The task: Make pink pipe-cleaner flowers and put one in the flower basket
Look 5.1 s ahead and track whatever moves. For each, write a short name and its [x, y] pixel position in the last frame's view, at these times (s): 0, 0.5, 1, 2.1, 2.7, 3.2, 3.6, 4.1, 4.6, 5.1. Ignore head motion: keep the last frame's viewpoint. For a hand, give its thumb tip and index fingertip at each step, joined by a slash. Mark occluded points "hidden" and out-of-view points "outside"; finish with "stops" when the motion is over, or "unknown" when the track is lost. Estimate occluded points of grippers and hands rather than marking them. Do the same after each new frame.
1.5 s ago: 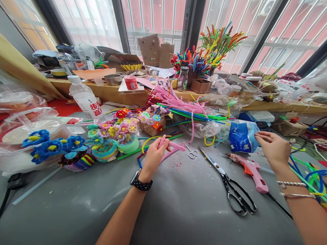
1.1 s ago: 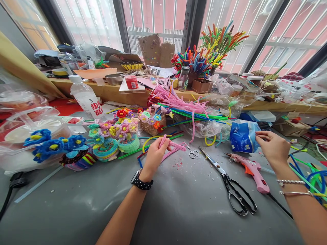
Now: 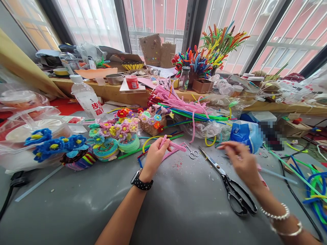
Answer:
right hand: [229, 149]/[224, 142] [183, 180]/[175, 167] [182, 174]/[177, 160] [184, 177]/[179, 162] [177, 184]/[174, 167] [189, 169]/[181, 158] [201, 164]/[188, 152] [273, 139]/[268, 134] unknown

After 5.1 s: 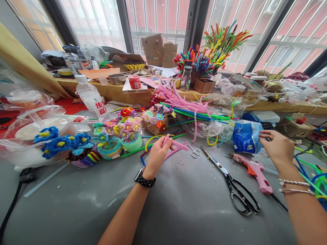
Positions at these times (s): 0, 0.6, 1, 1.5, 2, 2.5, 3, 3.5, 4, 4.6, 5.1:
bunch of folded pink pipe cleaners: [167, 140] [167, 140] [167, 140] [170, 141] [183, 150] [189, 161] [194, 160] [192, 157] [191, 154] [196, 161] [194, 163]
left hand: [172, 139]/[173, 146] [172, 139]/[172, 146] [172, 139]/[173, 146] [175, 140]/[176, 147] [186, 149]/[184, 158] [190, 156]/[190, 158] [198, 164]/[197, 157] [194, 158]/[190, 151] [192, 159]/[191, 154] [198, 163]/[195, 141] [199, 161]/[190, 141]
right hand: [260, 137]/[259, 133] [260, 136]/[262, 133] [265, 131]/[267, 130] [200, 153]/[198, 144] [198, 157]/[197, 159] [194, 163]/[193, 163] [197, 158]/[197, 157] [195, 155]/[193, 155] [197, 156]/[192, 153] [199, 158]/[196, 156] [200, 158]/[197, 150]

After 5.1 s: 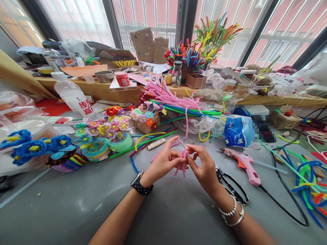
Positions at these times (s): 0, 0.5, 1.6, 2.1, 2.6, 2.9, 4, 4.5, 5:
bunch of folded pink pipe cleaners: [183, 161] [182, 159] [172, 145] [176, 150] [172, 148] [170, 147] [169, 143] [172, 145] [172, 146]
pink pipe cleaner piece: hidden hidden [184, 132] [194, 150] [191, 149] [192, 145] [193, 142] [194, 145] [195, 147]
left hand: [187, 159]/[180, 139] [184, 157]/[180, 138] [173, 149]/[166, 129] [181, 156]/[174, 138] [177, 151]/[170, 137] [176, 147]/[167, 135] [174, 145]/[163, 135] [177, 145]/[167, 137] [176, 145]/[169, 137]
right hand: [189, 156]/[186, 147] [186, 156]/[182, 151] [189, 154]/[185, 151] [195, 148]/[193, 152] [209, 141]/[204, 141] [210, 141]/[206, 145] [224, 136]/[216, 145] [199, 146]/[191, 146] [202, 145]/[199, 146]

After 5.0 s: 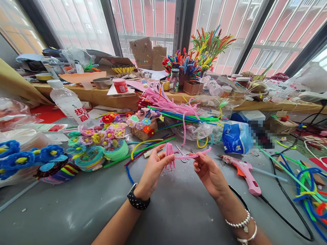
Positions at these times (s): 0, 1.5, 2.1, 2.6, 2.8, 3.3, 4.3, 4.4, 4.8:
bunch of folded pink pipe cleaners: [170, 154] [169, 151] [168, 150] [172, 154] [181, 163] [182, 165] [186, 168] [185, 170] [182, 170]
pink pipe cleaner piece: [193, 156] [182, 162] [178, 160] [185, 165] [183, 165] [183, 167] hidden hidden hidden
left hand: [174, 154]/[167, 145] [174, 154]/[163, 142] [172, 154]/[162, 143] [176, 157]/[174, 151] [185, 167]/[182, 157] [185, 168]/[180, 156] [191, 178]/[186, 158] [191, 179]/[186, 156] [190, 180]/[187, 155]
right hand: [200, 154]/[197, 154] [186, 166]/[181, 156] [183, 167]/[178, 163] [194, 161]/[188, 158] [189, 163]/[187, 152] [188, 162]/[183, 159] [187, 163]/[187, 161] [187, 165]/[183, 157] [187, 165]/[181, 162]

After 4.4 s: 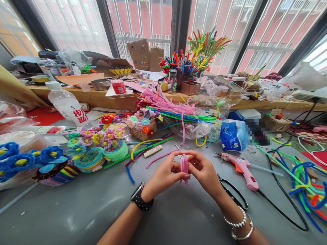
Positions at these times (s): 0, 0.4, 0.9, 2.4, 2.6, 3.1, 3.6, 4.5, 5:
bunch of folded pink pipe cleaners: [184, 167] [182, 168] [182, 177] [158, 150] [160, 149] [173, 158] [172, 156] [174, 159] [175, 159]
pink pipe cleaner piece: [159, 157] [159, 157] [159, 157] [159, 157] [168, 158] [194, 158] [203, 159] [197, 160] [194, 158]
left hand: [191, 176]/[186, 155] [189, 177]/[186, 153] [184, 176]/[181, 151] [158, 157]/[157, 138] [158, 155]/[158, 138] [180, 163]/[176, 143] [175, 154]/[175, 141] [180, 158]/[181, 153] [180, 158]/[182, 157]
right hand: [186, 163]/[182, 155] [187, 163]/[181, 160] [187, 170]/[180, 164] [186, 161]/[188, 157] [187, 160]/[187, 157] [188, 160]/[188, 163] [199, 155]/[200, 161] [195, 157]/[196, 162] [193, 156]/[189, 155]

